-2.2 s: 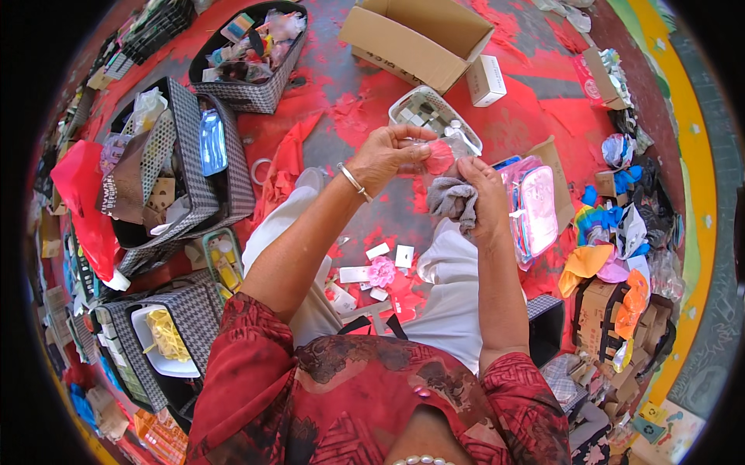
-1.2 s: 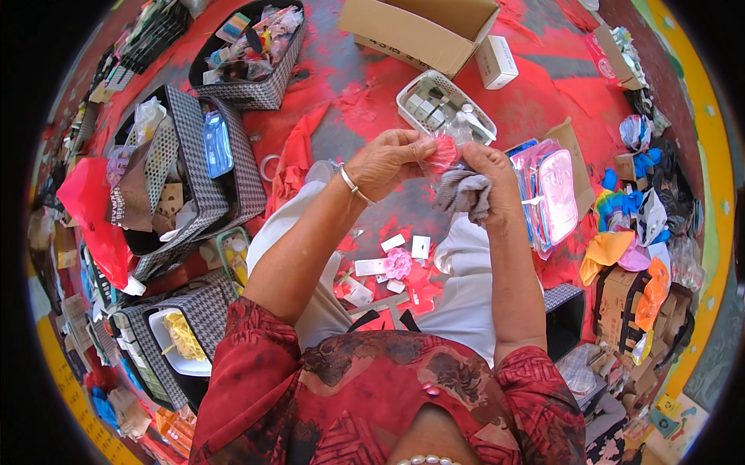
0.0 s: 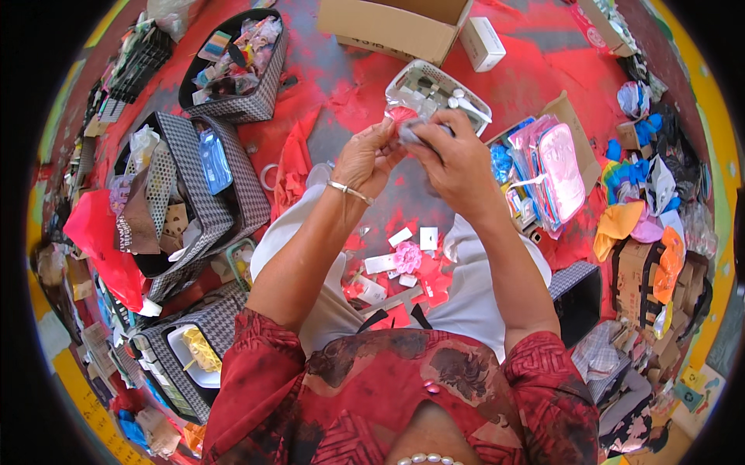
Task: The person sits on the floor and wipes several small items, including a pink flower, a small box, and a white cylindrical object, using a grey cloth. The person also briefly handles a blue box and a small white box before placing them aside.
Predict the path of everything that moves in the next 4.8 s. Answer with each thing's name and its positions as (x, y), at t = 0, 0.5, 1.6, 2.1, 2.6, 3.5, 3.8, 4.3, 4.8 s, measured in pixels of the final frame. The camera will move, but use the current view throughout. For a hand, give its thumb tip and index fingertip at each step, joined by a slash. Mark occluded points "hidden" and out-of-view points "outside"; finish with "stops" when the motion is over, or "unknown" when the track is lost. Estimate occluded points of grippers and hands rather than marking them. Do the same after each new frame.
small pink-red item in clear plastic bag: (402, 119) (419, 121) (410, 135) (400, 133) (414, 170) (408, 115) (393, 134) (388, 128) (391, 113)
grey cloth: (424, 135) (449, 166) (472, 119) (455, 147) (434, 135) (416, 174) (431, 138) (435, 150) (440, 162)
left hand: (383, 118)/(393, 120) (404, 117)/(416, 119) (388, 120)/(421, 125) (375, 115)/(413, 119) (419, 169)/(426, 167) (355, 108)/(367, 106) (385, 122)/(404, 111) (371, 118)/(389, 110) (372, 116)/(404, 105)
right hand: (419, 148)/(421, 135) (443, 124)/(437, 122) (469, 112)/(475, 107) (447, 142)/(454, 138) (434, 133)/(439, 132) (428, 141)/(431, 140) (424, 147)/(422, 126) (428, 115)/(441, 111) (403, 130)/(414, 121)

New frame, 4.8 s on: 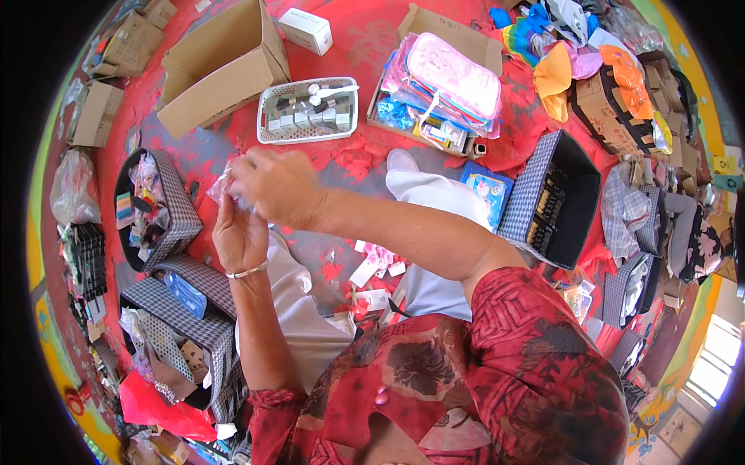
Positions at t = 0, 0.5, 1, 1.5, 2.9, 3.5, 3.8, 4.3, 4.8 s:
small pink-red item in clear plastic bag: (228, 186) (238, 187) (230, 181) (233, 162) (232, 176) (230, 175) (233, 172) (227, 170) (223, 160)
grey cloth: (288, 189) (297, 197) (279, 211) (276, 201) (282, 206) (274, 206) (281, 205) (269, 207) (266, 201)
left hand: (219, 201)/(231, 172) (213, 190)/(227, 158) (220, 192)/(232, 173) (221, 188)/(221, 175) (231, 186)/(236, 174) (216, 187)/(234, 170) (232, 185)/(238, 174) (221, 186)/(234, 173) (219, 184)/(237, 167)
right hand: (244, 192)/(247, 176) (249, 167)/(261, 185) (246, 188)/(252, 191) (251, 168)/(258, 172) (245, 180)/(251, 186) (243, 182)/(251, 184) (245, 176)/(249, 182) (243, 180)/(247, 179) (240, 170)/(246, 165)

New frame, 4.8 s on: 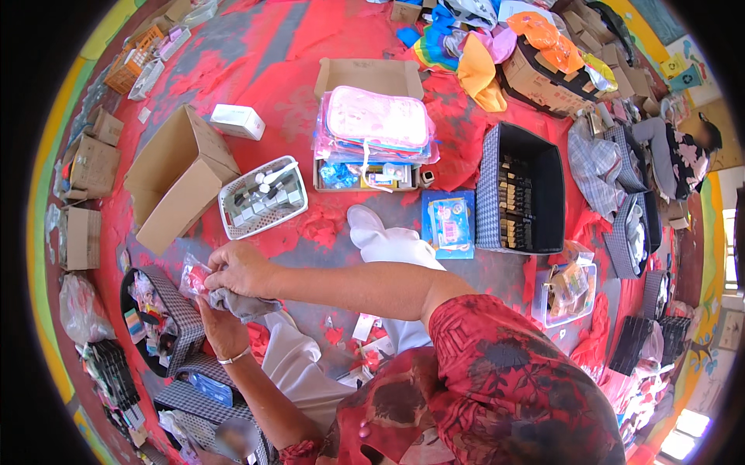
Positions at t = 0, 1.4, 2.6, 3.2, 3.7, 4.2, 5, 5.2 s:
small pink-red item in clear plastic bag: (197, 279) (203, 281) (205, 278) (209, 288) (214, 290) (212, 277) stops
grey cloth: (240, 303) (248, 302) (247, 293) (254, 304) (254, 303) (250, 294) stops
left hand: (202, 298)/(211, 279) (202, 298)/(205, 285) (207, 293)/(213, 287) (203, 296)/(209, 290) (210, 293)/(217, 288) (215, 289)/(219, 285) stops
right hand: (211, 286)/(215, 279) (217, 289)/(217, 289) (222, 279)/(218, 279) (224, 294)/(226, 295) (224, 296)/(227, 298) (221, 282)/(223, 284) stops

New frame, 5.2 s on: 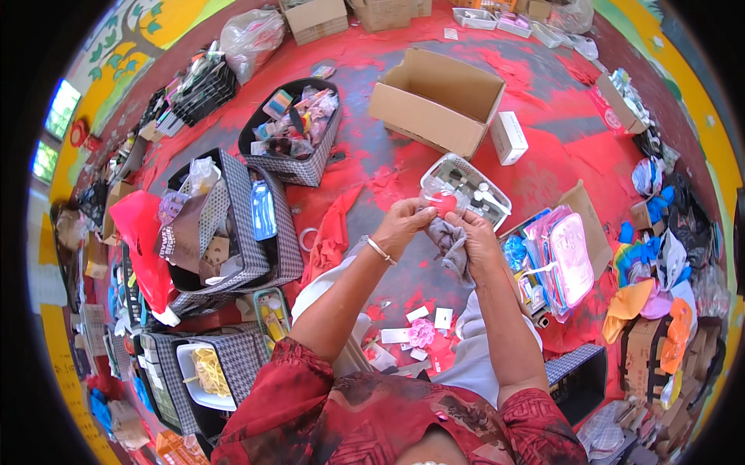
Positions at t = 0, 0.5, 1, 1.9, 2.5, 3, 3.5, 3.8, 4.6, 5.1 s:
small pink-red item in clear plastic bag: (442, 202) (453, 196) (454, 198) (477, 193) (486, 188) (479, 192) (453, 193) (448, 205) (547, 247) (513, 254)
grey cloth: (449, 245) (438, 238) (433, 238) (441, 227) (454, 227) (455, 235) (448, 237) (437, 250) (543, 282) (502, 280)
left hand: (434, 208)/(440, 214) (409, 198)/(415, 200) (409, 191)/(412, 194) (380, 184)/(386, 191) (400, 195)/(403, 194) (400, 190)/(408, 194) (401, 190)/(411, 193) (408, 190)/(417, 191) (419, 207)/(430, 211) (424, 226)/(433, 233)
right hand: (450, 213)/(446, 213) (447, 205)/(439, 204) (442, 204)/(438, 205) (456, 198)/(451, 201) (467, 194)/(461, 196) (461, 199)/(458, 201) (453, 204)/(446, 201) (439, 214)/(434, 211) (551, 259)/(543, 260) (515, 267)/(512, 268)

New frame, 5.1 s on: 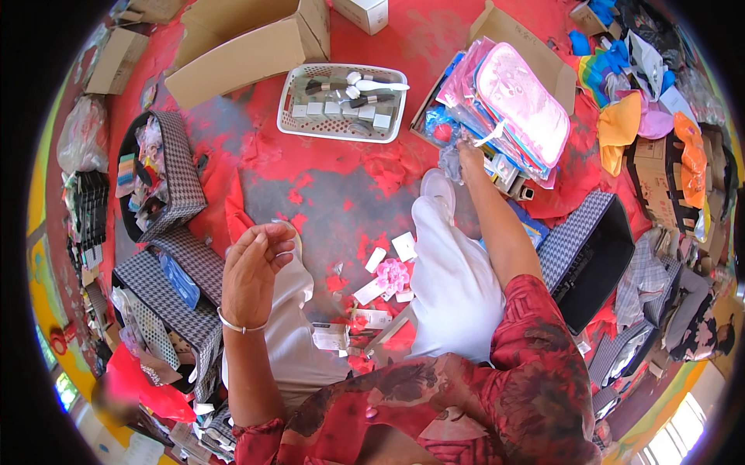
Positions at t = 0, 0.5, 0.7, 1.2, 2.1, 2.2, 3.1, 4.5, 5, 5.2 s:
small pink-red item in clear plastic bag: (442, 133) (440, 133) (441, 134) (466, 144) (480, 163) (480, 163) hidden hidden hidden hidden
grey cloth: (452, 163) (443, 164) hidden hidden (490, 351) (487, 356) outside (244, 372) (264, 389) (263, 403)
left hand: (258, 233)/(278, 229) (269, 236)/(286, 232) (270, 241)/(286, 234) (279, 242)/(292, 236) (256, 242)/(274, 244) (255, 259)/(275, 263) outside/(483, 414) (211, 376)/(227, 346) (230, 385)/(246, 375) (233, 397)/(248, 386)
right hand: (458, 140)/(457, 141) (443, 143)/(455, 127) (444, 145)/(448, 136) (459, 154)/(463, 147) (490, 335)/(495, 332) (487, 342)/(493, 338) outside/(526, 462) (599, 431)/(593, 426) unknown

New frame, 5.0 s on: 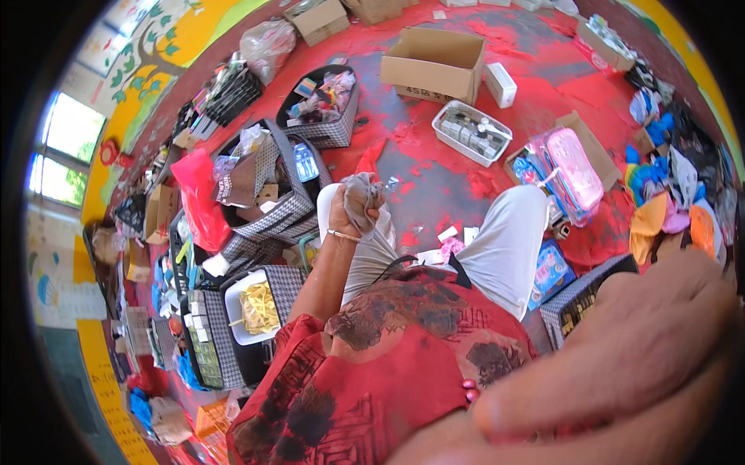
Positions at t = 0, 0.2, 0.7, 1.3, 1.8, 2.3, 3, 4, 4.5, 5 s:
grey cloth: (363, 200) (358, 203) (368, 205) (373, 212) (375, 213) (378, 213) (378, 209) (393, 203) (397, 209) (403, 206)
left hand: (346, 181)/(370, 176) (345, 182)/(370, 177) (354, 185)/(378, 180) (359, 192)/(382, 189) (359, 192)/(384, 191) (362, 191)/(388, 189) (366, 188)/(388, 186) (380, 182)/(405, 184) (385, 185)/(410, 189) (391, 179)/(416, 185)
right hand: outside/(532, 461) outside/(551, 461) (625, 446)/(618, 431) (630, 364)/(623, 343) (618, 349)/(615, 325) (619, 346)/(617, 322) (615, 349)/(620, 321) unknown

